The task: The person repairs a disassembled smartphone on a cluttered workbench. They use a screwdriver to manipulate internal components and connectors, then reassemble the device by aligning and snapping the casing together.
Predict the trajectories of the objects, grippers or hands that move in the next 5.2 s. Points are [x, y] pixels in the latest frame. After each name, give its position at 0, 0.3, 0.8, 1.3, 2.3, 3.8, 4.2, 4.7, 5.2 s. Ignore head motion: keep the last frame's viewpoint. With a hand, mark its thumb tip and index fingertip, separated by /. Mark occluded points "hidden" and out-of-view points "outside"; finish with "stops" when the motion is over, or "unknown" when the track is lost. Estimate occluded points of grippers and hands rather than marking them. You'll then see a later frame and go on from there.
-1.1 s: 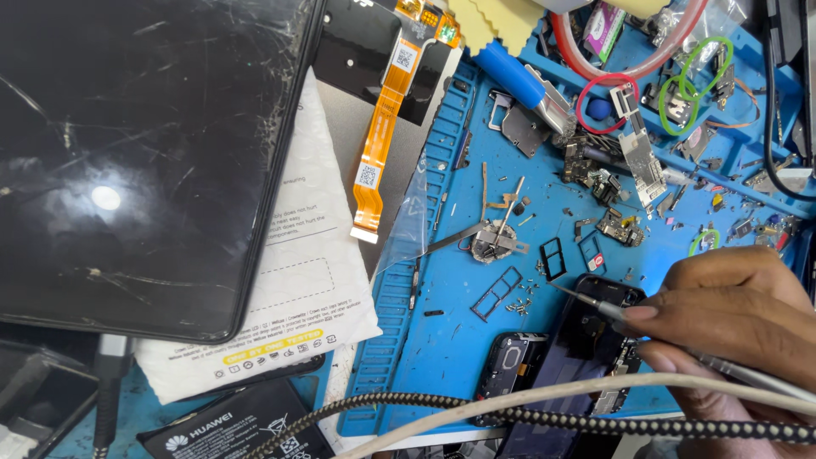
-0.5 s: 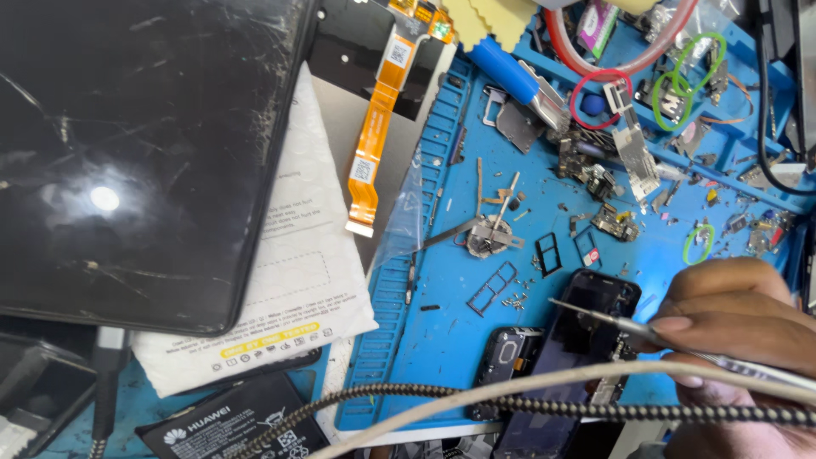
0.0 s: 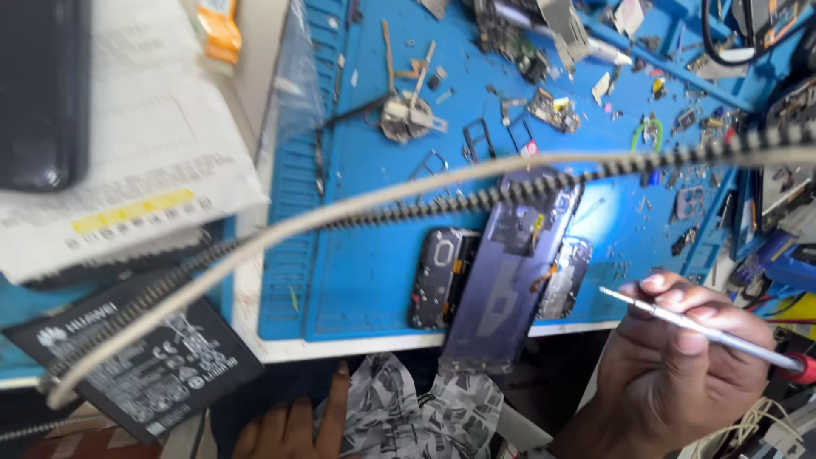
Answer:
silver screwdriver with red cap: [711, 334] [700, 324] [695, 317] [685, 326] [676, 322] [736, 348] [775, 271] hidden hidden
purple phone back cover: [510, 270] [510, 270] [510, 270] [510, 270] [510, 270] [510, 270] [490, 282] [499, 287] [551, 285]
right hand: [684, 331]/[692, 330] [663, 315]/[727, 317] [648, 296]/[815, 365] [630, 301]/[799, 380] [657, 327]/[786, 368] [719, 365]/[739, 358] [763, 293]/[785, 282] [761, 276]/[775, 272] [657, 310]/[664, 298]

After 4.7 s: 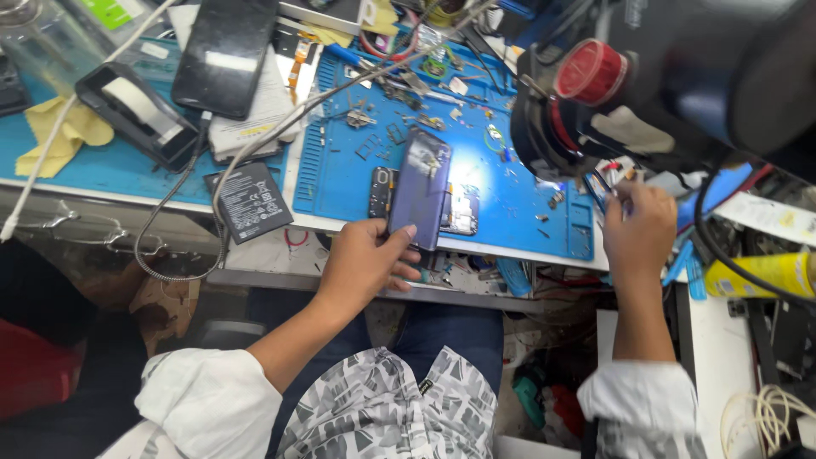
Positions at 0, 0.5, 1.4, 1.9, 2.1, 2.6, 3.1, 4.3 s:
purple phone back cover: [420, 190] [437, 170] [453, 168] [454, 165] [455, 163] [452, 163] [452, 157] [452, 156]
left hand: [412, 228]/[412, 245] [403, 188]/[399, 182] [416, 188]/[413, 173] [415, 185]/[411, 171] [414, 185]/[409, 171] [413, 183]/[410, 167] [413, 180]/[410, 161] [412, 184]/[408, 168]
right hand: [609, 196]/[615, 191] [549, 227]/[552, 220] [551, 230]/[556, 222] [547, 224]/[552, 221] [561, 204]/[564, 207] [505, 180]/[504, 173] [481, 178]/[487, 169] [481, 174]/[490, 166]

